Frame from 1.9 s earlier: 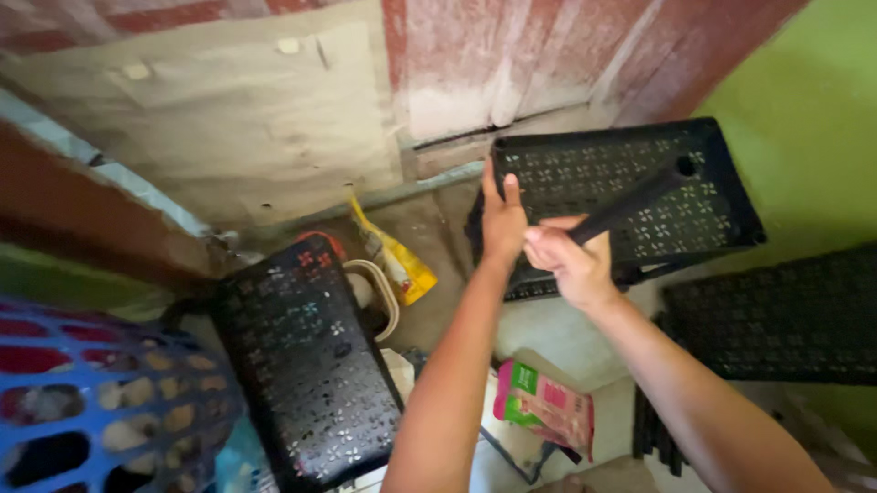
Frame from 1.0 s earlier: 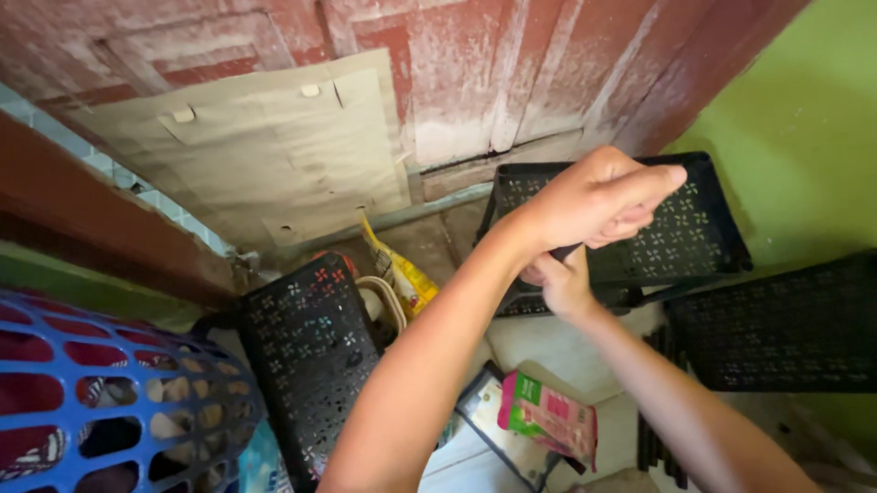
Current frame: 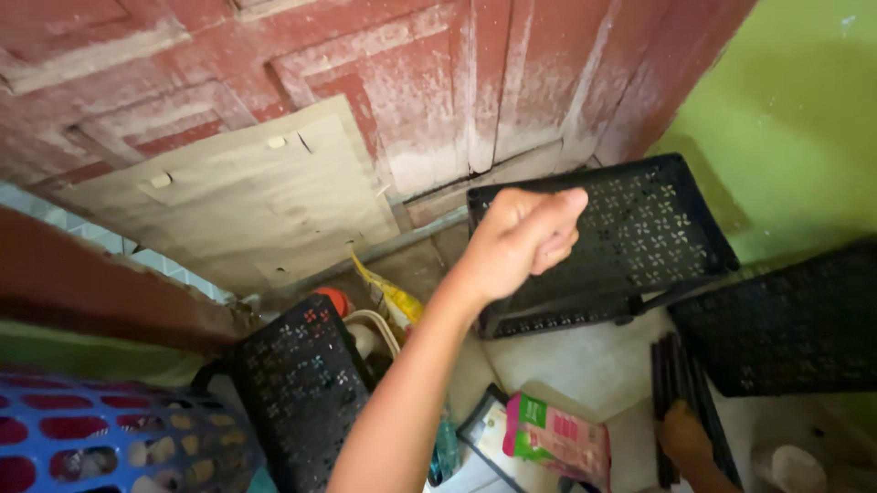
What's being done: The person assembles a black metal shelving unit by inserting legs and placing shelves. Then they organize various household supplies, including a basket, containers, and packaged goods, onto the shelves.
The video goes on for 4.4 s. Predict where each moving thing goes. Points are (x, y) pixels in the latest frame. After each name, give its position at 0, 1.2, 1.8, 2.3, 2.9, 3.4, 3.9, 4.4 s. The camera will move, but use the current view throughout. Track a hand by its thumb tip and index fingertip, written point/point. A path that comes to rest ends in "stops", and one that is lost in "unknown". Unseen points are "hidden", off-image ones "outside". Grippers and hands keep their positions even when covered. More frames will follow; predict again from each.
black shelving unit: (603, 246) (546, 213) (541, 213) (542, 208) (640, 207) (582, 201) stops
black shelf leg tube: (504, 301) (769, 60) stops
black shelf leg tube: hidden (844, 162) (764, 207) (752, 203) (595, 127) (472, 66) stops
black shelf leg tube: hidden (661, 383) (661, 383) (661, 383) (644, 397) (854, 270) (767, 206) (733, 232)
left hand: (573, 194)/(536, 247) (654, 287)/(637, 263) (643, 285)/(643, 265) (657, 277)/(647, 258) (618, 323)/(610, 296) (567, 319)/(564, 300) (645, 299)/(633, 280) (632, 301)/(632, 287)
right hand: (655, 412)/(674, 405) (706, 193)/(724, 232) (663, 228)/(685, 257) (671, 263)/(677, 252) (636, 398)/(637, 394) (786, 285)/(787, 309) (665, 236)/(687, 265) (656, 239)/(658, 269)

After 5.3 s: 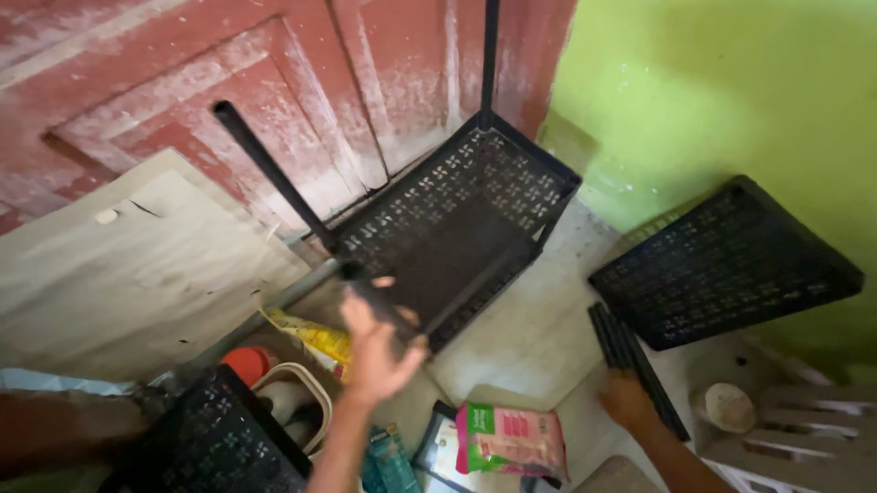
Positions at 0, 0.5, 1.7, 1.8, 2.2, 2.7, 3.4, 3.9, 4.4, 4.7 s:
black shelving unit: (452, 233) (419, 241) (424, 244) (426, 254) (423, 244) (428, 244) (440, 300) stops
black perforated shelf tray: (724, 267) (724, 267) (724, 267) (724, 267) (724, 267) (703, 271) (849, 108) hidden (326, 66) (368, 110)
black shelf leg tube: (381, 304) (220, 376) stops
black shelf leg tube: hidden (603, 369) (605, 184) (602, 198) (584, 229) stops
left hand: (421, 346)/(410, 325) (469, 344)/(463, 323) (547, 274)/(535, 269) (546, 276)/(534, 271) (542, 274)/(530, 267) (548, 268)/(534, 264) (538, 176)/(549, 177) (183, 206)/(184, 175) (203, 194)/(202, 189) (227, 189)/(231, 204)
right hand: (599, 387)/(611, 375) (601, 379)/(611, 373) (556, 222)/(580, 245) (558, 222)/(584, 241) (585, 252)/(597, 224) (745, 269)/(814, 237) (691, 150)/(696, 91) (457, 153)/(472, 95) (592, 79)/(582, 92) (571, 103)/(563, 122)

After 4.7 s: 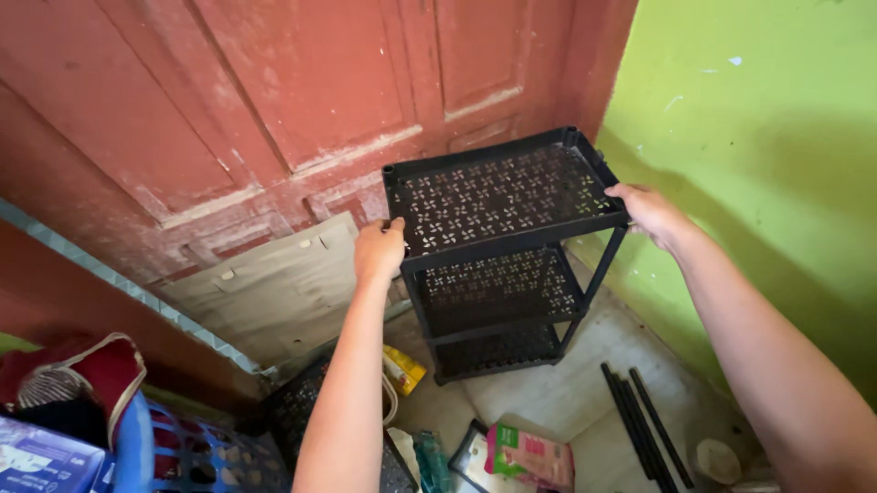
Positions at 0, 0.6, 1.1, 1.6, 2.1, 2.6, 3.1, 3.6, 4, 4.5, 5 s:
black perforated shelf tray: (504, 199) (512, 169) (569, 170) (581, 177) (608, 146) (635, 141) (530, 119) (500, 202) stops
left hand: (399, 217)/(393, 225) (400, 198)/(395, 190) (463, 200)/(454, 186) (483, 188)/(477, 168) (509, 167)/(497, 144) (555, 162)/(530, 147) (442, 146)/(428, 138) (395, 207)/(392, 195) (392, 209)/(389, 201) (394, 253)/(401, 241) (398, 252)/(403, 242)
right hand: (610, 190)/(605, 201) (632, 178)/(639, 166) (654, 130)/(661, 90) (674, 136)/(681, 141) (690, 146)/(711, 99) (550, 170)/(562, 106) (668, 151)/(687, 138) (618, 193)/(621, 207) (614, 201)/(614, 209) (612, 204)/(607, 220) (605, 198)/(640, 161)

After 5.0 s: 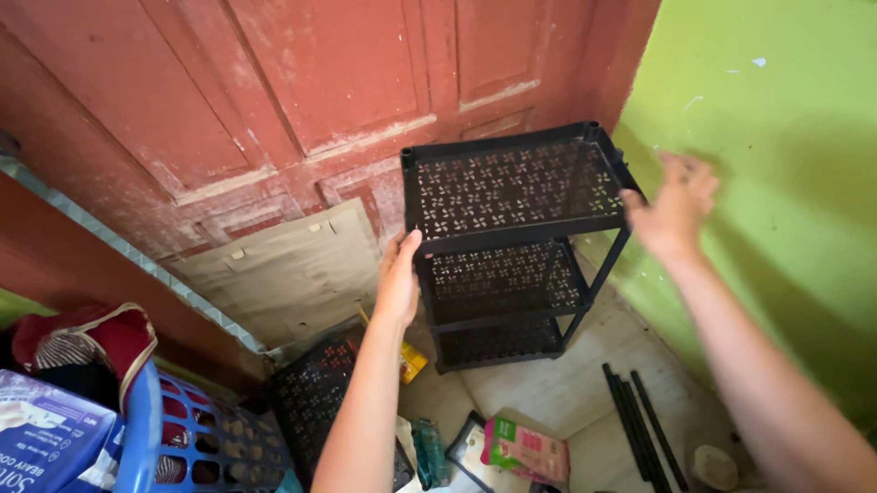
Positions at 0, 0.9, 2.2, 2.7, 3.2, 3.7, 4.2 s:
black shelving unit: (503, 285) (525, 288) (551, 274) (554, 289) (549, 290) (552, 288) (560, 289)
black perforated shelf tray: (518, 186) (561, 177) (605, 187) (602, 202) stops
left hand: (412, 233)/(417, 225) (465, 244)/(451, 229) (663, 320)/(607, 266) (478, 249)/(483, 239) (489, 245)/(498, 237) (508, 173)/(481, 164) (500, 184)/(474, 171)
right hand: (623, 189)/(661, 153) (528, 258)/(506, 231) (573, 210)/(573, 207) (606, 248)/(597, 234) (526, 247)/(525, 236) (525, 250)/(523, 238) (542, 227)/(539, 205)

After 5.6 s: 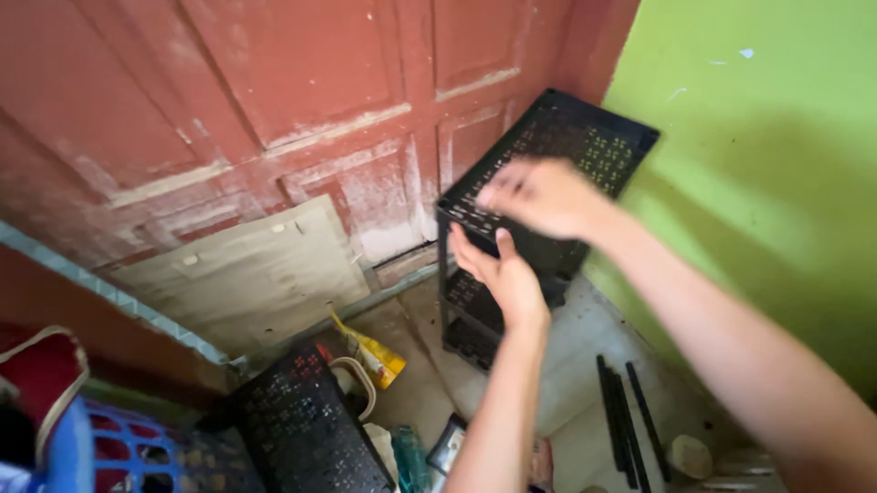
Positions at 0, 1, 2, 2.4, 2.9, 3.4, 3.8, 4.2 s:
black shelving unit: (528, 260) (525, 323) (536, 302) (533, 309) (527, 305) (544, 292) stops
black perforated shelf tray: (555, 164) (563, 216) (563, 216) (563, 216) (563, 216) (572, 205) stops
left hand: (497, 238)/(456, 229) (493, 272)/(485, 253) (486, 278)/(478, 259) (489, 285)/(480, 263) (455, 248)/(472, 254) (461, 246)/(475, 260) (458, 249)/(472, 258) (456, 245)/(469, 250)
right hand: (495, 202)/(503, 190) (447, 211)/(477, 142) (519, 129)/(510, 104) (406, 240)/(412, 184) (444, 202)/(455, 163) (678, 170)/(672, 164) (677, 175)/(673, 176) (716, 176)/(700, 177)

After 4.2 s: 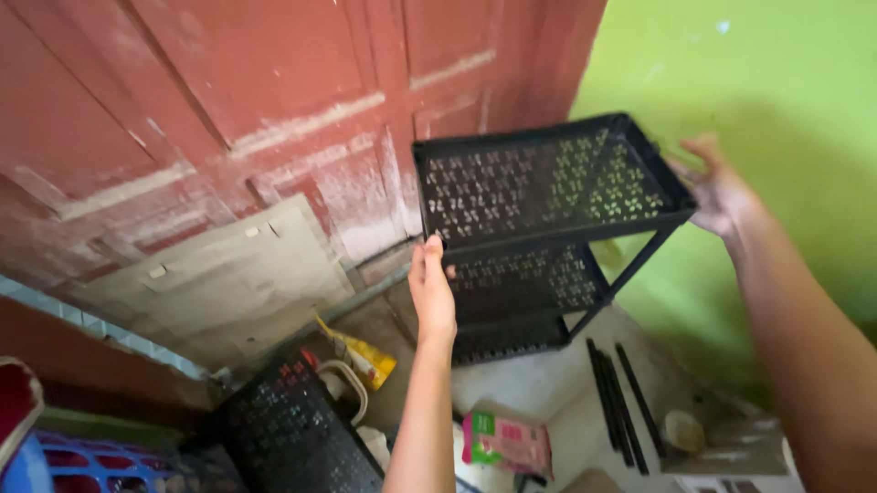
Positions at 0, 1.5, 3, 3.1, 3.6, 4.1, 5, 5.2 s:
black shelving unit: (523, 285) (538, 269) (523, 290) (524, 295) (524, 292) (510, 291) (514, 271) (517, 273)
black perforated shelf tray: (548, 188) (565, 189) (555, 215) (559, 215) (558, 209) (539, 212) (526, 197) (530, 199)
black shelf leg tube: hidden hidden (459, 161) (459, 171) (438, 154) stops
black shelf leg tube: hidden hidden (460, 376) (460, 376) (460, 376) (695, 166) outside outside
bunch of black tubes: (621, 404) (637, 129) (554, 194) stops
left hand: (430, 240)/(445, 245) (417, 238)/(421, 227) (442, 250)/(440, 219) (443, 252)/(442, 223) (433, 238)/(464, 236) (393, 239)/(349, 228) (647, 240)/(637, 231) (648, 239)/(630, 228)
right hand: (696, 153)/(680, 154) (665, 198)/(682, 156) (439, 203)/(459, 229) (441, 204)/(450, 229) (496, 215)/(485, 201) (664, 70)/(648, 78) (714, 134)/(723, 179) (691, 124)/(705, 162)

